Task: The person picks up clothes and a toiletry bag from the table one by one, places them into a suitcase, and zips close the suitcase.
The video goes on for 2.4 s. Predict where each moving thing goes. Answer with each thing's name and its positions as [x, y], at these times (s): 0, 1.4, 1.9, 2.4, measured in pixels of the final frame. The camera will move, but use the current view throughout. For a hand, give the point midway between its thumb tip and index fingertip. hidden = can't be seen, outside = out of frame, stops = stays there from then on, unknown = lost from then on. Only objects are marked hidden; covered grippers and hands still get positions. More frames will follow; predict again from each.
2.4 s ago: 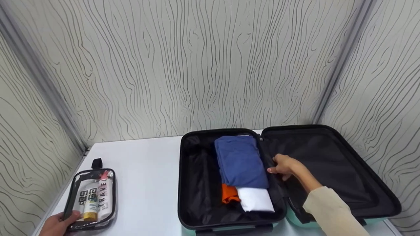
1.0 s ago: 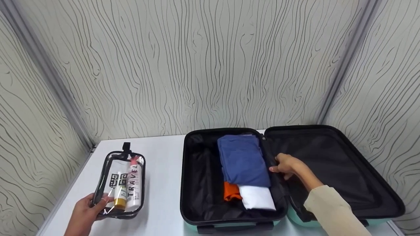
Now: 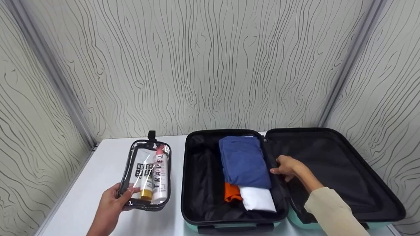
clear travel toiletry bag: [147, 174] [202, 171] [207, 175] [214, 177]
left hand: [140, 192] [194, 182] [203, 185] [204, 184]

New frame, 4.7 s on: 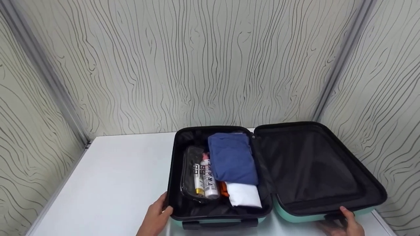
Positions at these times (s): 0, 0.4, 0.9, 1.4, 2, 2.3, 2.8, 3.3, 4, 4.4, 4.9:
mint green suitcase: [262, 173] [263, 172] [263, 170] [263, 169] [263, 166] [263, 165] [263, 163] [262, 161] [259, 159] [254, 157] [241, 158]

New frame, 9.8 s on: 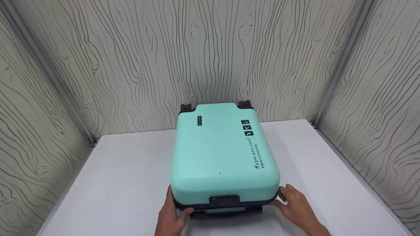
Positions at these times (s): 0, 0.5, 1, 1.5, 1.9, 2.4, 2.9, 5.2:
left hand: [189, 198] [192, 202] [191, 201] [191, 201] [192, 201] [190, 203] [191, 206] [173, 164]
right hand: [277, 206] [281, 215] [272, 219] [270, 222] [262, 223] [231, 227] [217, 229] [289, 185]

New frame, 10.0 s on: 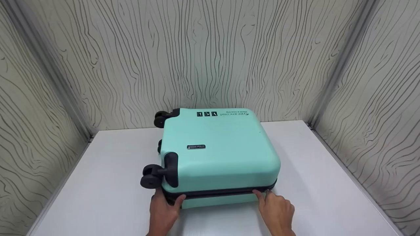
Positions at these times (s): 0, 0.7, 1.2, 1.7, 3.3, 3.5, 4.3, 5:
mint green suitcase: [217, 158] [221, 158] [222, 157] [222, 157] [221, 157] [221, 158] [227, 157] [228, 157]
left hand: [180, 191] [183, 191] [184, 194] [185, 195] [172, 194] [172, 197] unknown
right hand: [265, 204] [232, 208] [229, 214] [211, 218] [218, 197] unknown

